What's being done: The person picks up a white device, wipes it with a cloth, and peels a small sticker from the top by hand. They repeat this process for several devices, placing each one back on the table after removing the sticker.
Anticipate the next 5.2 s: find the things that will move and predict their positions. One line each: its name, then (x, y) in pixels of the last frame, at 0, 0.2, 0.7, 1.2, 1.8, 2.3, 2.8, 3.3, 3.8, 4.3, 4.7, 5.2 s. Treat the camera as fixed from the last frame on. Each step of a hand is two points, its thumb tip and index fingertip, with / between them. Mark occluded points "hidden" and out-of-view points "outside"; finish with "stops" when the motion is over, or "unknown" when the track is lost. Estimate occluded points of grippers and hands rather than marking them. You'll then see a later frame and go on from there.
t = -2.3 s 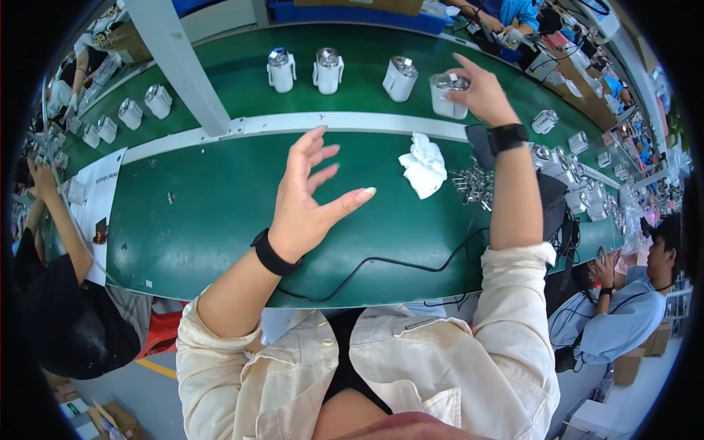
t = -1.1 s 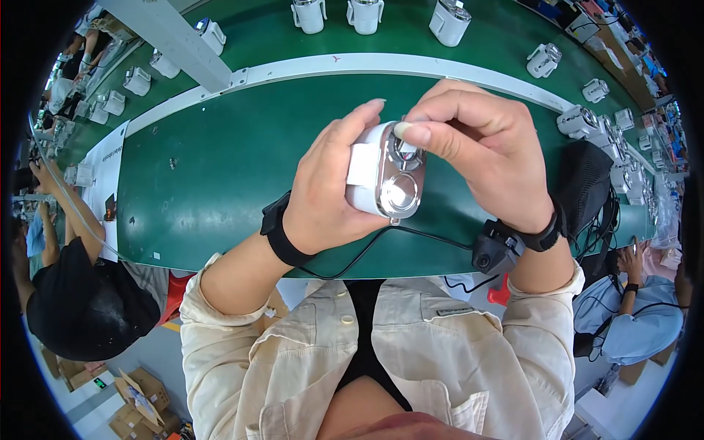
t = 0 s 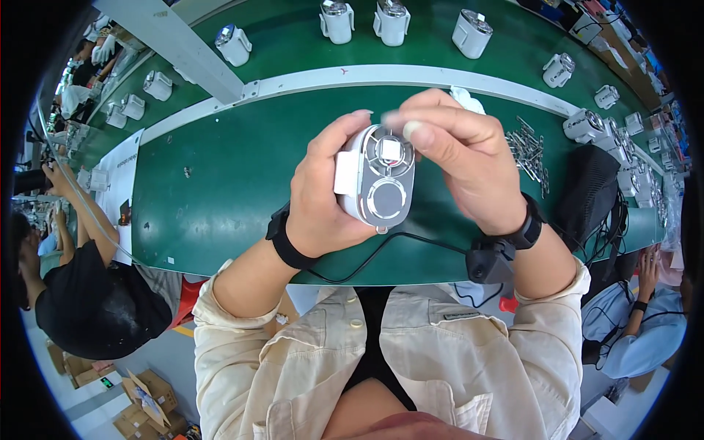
white device with chrome top: (376, 176) (382, 180) (381, 191) (384, 198) (378, 192) (382, 186) (338, 41) (354, 32) stops
white device with chrome top: hidden hidden hidden hidden hidden hidden hidden hidden (439, 89) (399, 184) (404, 200) (371, 169)
left hand: (403, 198)/(368, 118) (403, 197)/(370, 125) (412, 202)/(373, 145) (407, 207)/(374, 142) (410, 200)/(355, 130) (405, 205)/(351, 126) (386, 149)/(295, 82) (374, 149)/(297, 91) (409, 186)/(356, 87) (405, 236)/(386, 137) (404, 246)/(387, 161) (396, 182)/(338, 143)
right hand: (403, 153)/(384, 125) (400, 153)/(376, 116) (392, 178)/(352, 142) (391, 177)/(351, 144) (407, 157)/(347, 133) (397, 159)/(352, 130) (335, 15)/(336, 21) (481, 10)/outside (455, 93)/(428, 27) (447, 161)/(412, 122) (445, 189)/(438, 173) (413, 144)/(419, 147)

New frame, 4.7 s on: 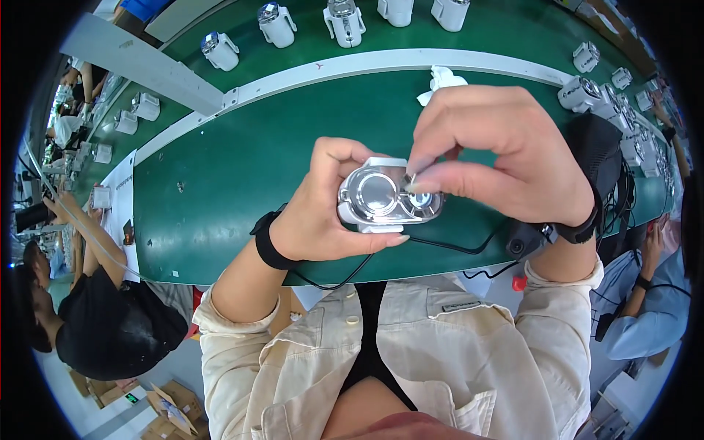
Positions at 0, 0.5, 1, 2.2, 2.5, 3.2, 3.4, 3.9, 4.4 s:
white device with chrome top: (389, 195) (351, 164) (343, 151) (341, 165) (345, 159) (349, 158) (351, 160) (341, 155) (354, 176)
left hand: (397, 242)/(369, 154) (384, 175)/(315, 142) (376, 161)/(305, 134) (381, 170)/(339, 118) (369, 157)/(335, 117) (375, 165)/(326, 120) (374, 158)/(333, 117) (381, 172)/(332, 110) (398, 192)/(346, 127)
right hand: (431, 180)/(422, 163) (394, 134)/(401, 136) (374, 119)/(366, 103) (387, 150)/(373, 126) (389, 150)/(380, 126) (407, 153)/(393, 119) (421, 151)/(406, 117) (386, 143)/(364, 112) (365, 151)/(329, 113)

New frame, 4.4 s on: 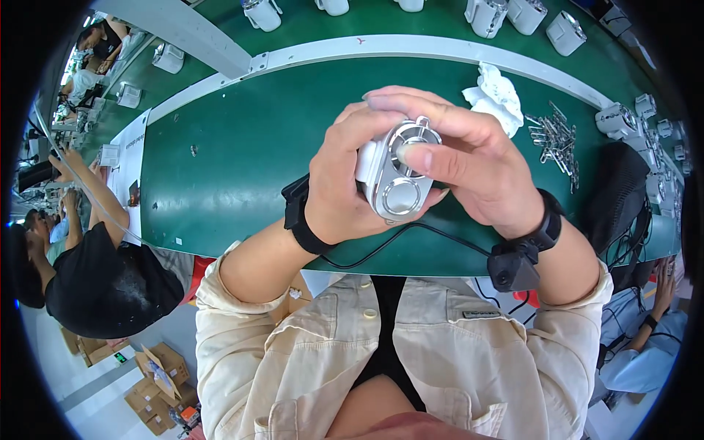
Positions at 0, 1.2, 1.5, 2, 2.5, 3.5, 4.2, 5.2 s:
white device with chrome top: (398, 170) outside outside outside stops
white device with chrome top: (526, 13) (526, 13) (533, 16) (563, 15) (273, 83) (184, 145) stops
white device with chrome top: (565, 34) (565, 34) (565, 34) (575, 46) (582, 57) (374, 167) (369, 169) (379, 193)
left hand: (432, 191)/(395, 115) (397, 14)/outside (408, 24)/outside (440, 37)/outside (295, 110)/(270, 64) (391, 225)/(343, 103) (373, 169)/(336, 109) (396, 210)/(369, 129)
right hand: (415, 146)/(375, 96) (560, 33)/(572, 14) (524, 22)/outside (548, 28)/(557, 3) (573, 33)/(598, 27) (406, 209)/(387, 65) (418, 175)/(419, 141) (419, 189)/(400, 141)

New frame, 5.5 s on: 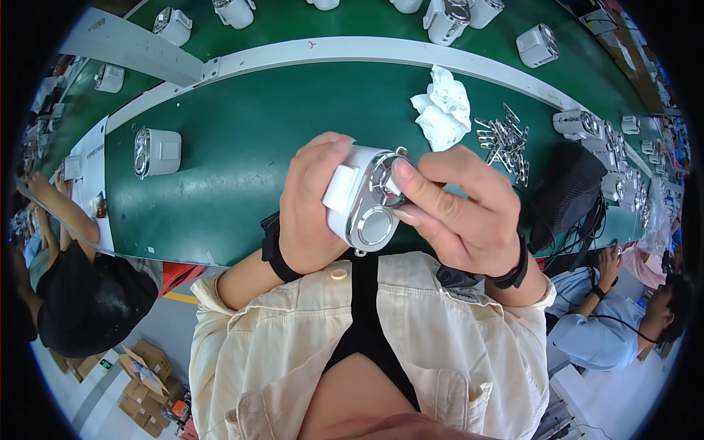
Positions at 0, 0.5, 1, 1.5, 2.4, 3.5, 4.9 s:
white device with chrome top: (537, 46) (537, 46) (537, 46) (537, 46) (537, 46) (537, 46) (491, 11)
white device with chrome top: (366, 198) (373, 204) (376, 220) (371, 217) (364, 204) (353, 59) (214, 141)
left hand: (379, 197)/(348, 143) (385, 207)/(352, 150) (388, 210)/(370, 165) (380, 215)/(354, 156) (379, 212)/(346, 155) (380, 91)/(349, 42) (242, 145)/(205, 126)
right hand: (407, 211)/(397, 172) (413, 213)/(412, 157) (407, 222)/(378, 161) (389, 208)/(355, 153) (393, 188)/(350, 147) (502, 22)/(502, 10) (484, 12)/outside

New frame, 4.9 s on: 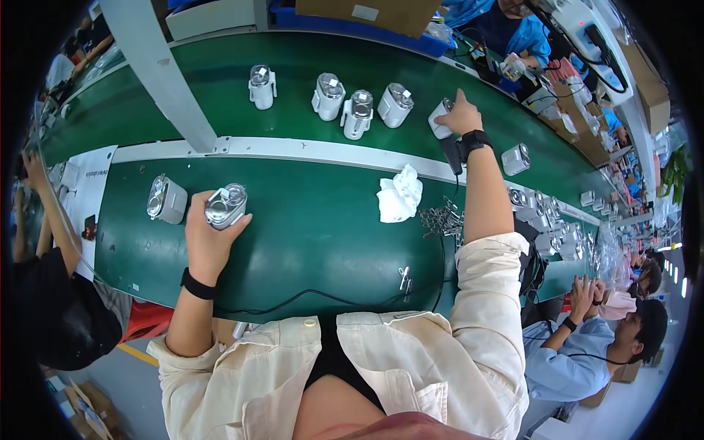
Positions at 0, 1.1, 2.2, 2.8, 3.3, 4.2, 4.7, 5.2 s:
white device with chrome top: (443, 118) (256, 237) (240, 231) (238, 225) stops
white device with chrome top: (225, 207) (207, 206) stops
white device with chrome top: (395, 104) hidden (441, 110) (339, 245) (342, 251) (344, 251) (341, 265) (335, 258)
left hand: (245, 216)/(217, 192) (261, 274)/(253, 228) (253, 247)/(221, 223) (348, 276)/(323, 204) (346, 253)/(328, 213) (344, 253)/(330, 220) (354, 272)/(329, 229) (349, 266)/(317, 225)
right hand: (438, 120)/(462, 90) (409, 309)/(407, 276) (430, 119)/(457, 95) (369, 271)/(373, 216) (366, 257)/(374, 241) (372, 258)/(366, 235) (352, 256)/(337, 223) (354, 235)/(321, 220)

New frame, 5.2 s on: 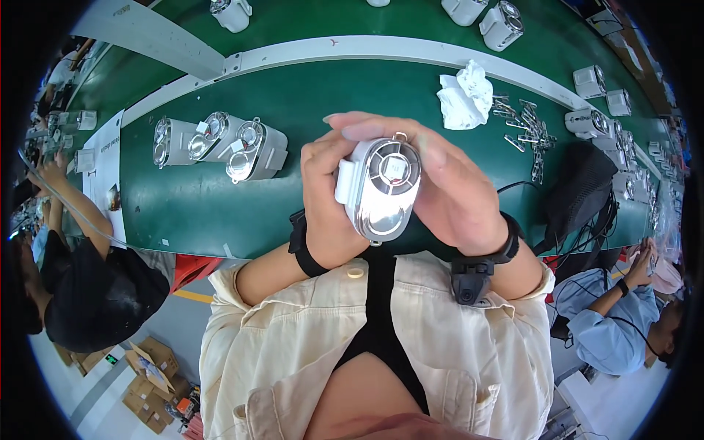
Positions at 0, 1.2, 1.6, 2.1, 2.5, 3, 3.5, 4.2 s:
white device with chrome top: (380, 188) (381, 193) (387, 186) (364, 41) outside stops
white device with chrome top: (464, 10) (464, 10) (464, 10) (464, 10) (464, 10) outside (367, 155) (385, 184)
left hand: (403, 190)/(353, 138) (416, 210)/(377, 144) (421, 211)/(380, 138) (407, 175)/(326, 105) (395, 173)/(335, 112) (397, 176)/(333, 98) (396, 199)/(332, 98) (409, 214)/(364, 117)
right hand: (407, 154)/(355, 132) (389, 180)/(344, 138) (392, 167)/(350, 127) (361, 12)/(344, 14) outside (500, 34)/outside (410, 190)/(403, 121) (417, 156)/(411, 138)

